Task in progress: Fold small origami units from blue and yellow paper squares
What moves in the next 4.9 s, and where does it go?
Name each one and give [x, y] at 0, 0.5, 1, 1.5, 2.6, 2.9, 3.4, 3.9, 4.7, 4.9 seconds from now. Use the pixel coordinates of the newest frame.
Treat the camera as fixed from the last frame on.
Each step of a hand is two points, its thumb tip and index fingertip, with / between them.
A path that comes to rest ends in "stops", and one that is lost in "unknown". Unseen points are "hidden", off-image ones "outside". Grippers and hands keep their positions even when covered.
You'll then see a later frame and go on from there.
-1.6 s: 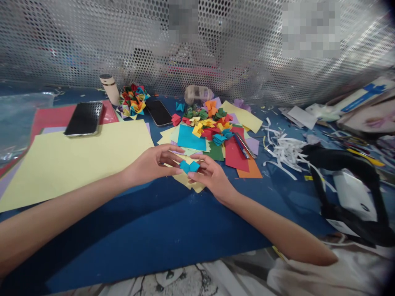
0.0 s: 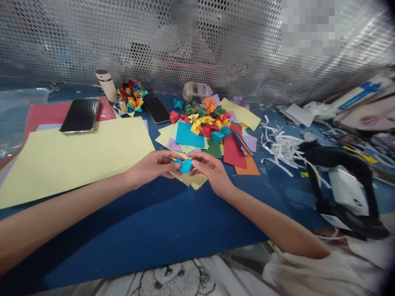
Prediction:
left hand: [185, 164]/[185, 162] [184, 169]/[184, 161] [179, 171]/[180, 168] [185, 171]/[181, 172] [186, 172]/[184, 167] [184, 172]/[185, 165] [185, 178]/[187, 167] [185, 172]/[184, 162] [183, 166]/[177, 156] [183, 166]/[178, 155]
right hand: [192, 162]/[186, 157] [187, 170]/[185, 160] [190, 168]/[188, 164] [191, 167]/[190, 169] [184, 182]/[184, 181] [185, 176]/[185, 176] [186, 173]/[192, 165] [194, 164]/[197, 157] [193, 180]/[182, 167] [198, 175]/[192, 161]

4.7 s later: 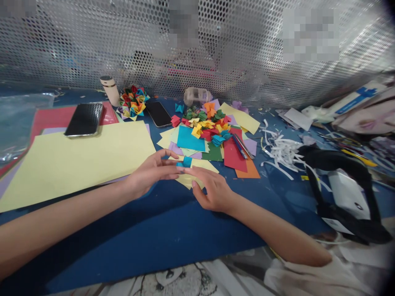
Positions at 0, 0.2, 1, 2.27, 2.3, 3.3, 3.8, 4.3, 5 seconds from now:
small blue folded origami unit: [185, 163] [184, 164] [188, 164] [188, 168] [188, 167] [192, 173] [188, 163] [186, 164] [183, 167]
left hand: [185, 170]/[179, 160] [185, 169]/[179, 159] [181, 164]/[177, 160] [185, 171]/[181, 173] [186, 171]/[181, 174] [190, 176]/[174, 172] [185, 169]/[171, 166] [185, 171]/[169, 165] [187, 176]/[170, 168]
right hand: [194, 183]/[183, 170] [199, 178]/[193, 164] [191, 168]/[196, 164] [191, 172]/[200, 170] [191, 172]/[199, 169] [190, 169]/[195, 168] [192, 165]/[194, 157] [188, 172]/[191, 158] [190, 171]/[187, 172]

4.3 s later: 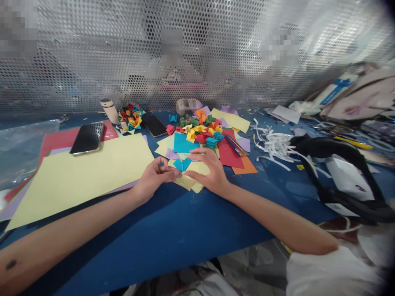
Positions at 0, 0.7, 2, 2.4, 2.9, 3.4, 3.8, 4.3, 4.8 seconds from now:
small blue folded origami unit: [182, 165] [180, 169] [182, 170] [183, 170] [183, 176] [181, 173] stops
left hand: [181, 172]/[167, 168] [184, 176]/[168, 172] [181, 174]/[174, 162] [182, 175]/[180, 164] [184, 179]/[180, 172] [178, 169]/[178, 167] [182, 176]/[180, 165] [181, 175]/[177, 167] [180, 173]/[177, 168]
right hand: [184, 172]/[186, 159] [186, 171]/[184, 173] [185, 171]/[187, 173] [185, 172]/[187, 173] [185, 175]/[188, 174] [185, 173]/[191, 170] [184, 166]/[187, 169] [182, 178]/[186, 164] [186, 170]/[185, 163]

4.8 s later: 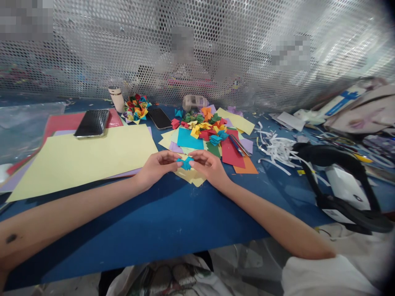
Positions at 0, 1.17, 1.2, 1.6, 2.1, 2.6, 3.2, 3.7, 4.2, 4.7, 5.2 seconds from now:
left hand: [184, 164]/[181, 160] [186, 165]/[184, 163] [186, 165]/[183, 163] [189, 175]/[185, 170] [186, 161]/[178, 164] [186, 163]/[180, 162] [182, 157]/[180, 162] [183, 166]/[182, 169] [184, 166]/[182, 170] [183, 163]/[183, 161] [183, 171]/[184, 167]
right hand: [189, 163]/[189, 156] [183, 170]/[186, 159] [184, 170]/[186, 159] [182, 176]/[184, 164] [191, 164]/[190, 161] [191, 164]/[190, 166] [193, 165]/[192, 168] [187, 171]/[197, 163] [192, 165]/[192, 164] [194, 159]/[194, 167] [191, 159]/[191, 168]

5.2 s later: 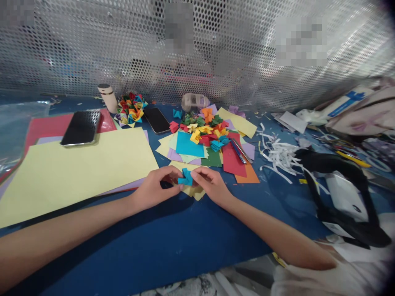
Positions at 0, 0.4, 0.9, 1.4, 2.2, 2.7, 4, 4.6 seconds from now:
left hand: [182, 186]/[183, 181] [184, 184]/[183, 185] [186, 187]/[182, 189] [185, 184]/[183, 185] [182, 181]/[185, 181] [179, 172]/[176, 174] [185, 187]/[184, 184] [183, 182]/[184, 179]
right hand: [191, 174]/[190, 181] [191, 180]/[184, 175] [187, 189]/[185, 180] [185, 188]/[182, 178] [185, 184]/[181, 180] [191, 175]/[190, 175] [189, 179]/[186, 179] [188, 179]/[186, 177]

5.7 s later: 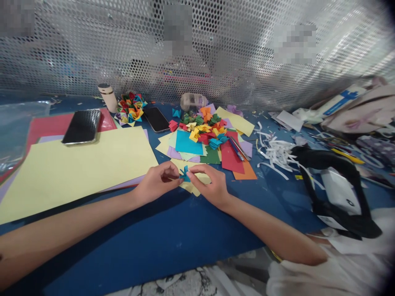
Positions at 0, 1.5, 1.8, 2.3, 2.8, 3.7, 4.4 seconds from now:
left hand: [184, 180]/[177, 178] [183, 175]/[173, 165] [183, 174]/[172, 164] [182, 175]/[174, 162] [182, 172]/[175, 165] [184, 175]/[181, 177] [182, 170]/[181, 176]
right hand: [190, 174]/[188, 172] [189, 171]/[195, 159] [189, 170]/[195, 160] [189, 169]/[192, 160] [191, 167]/[194, 159] [188, 174]/[190, 168] [192, 173]/[186, 158]

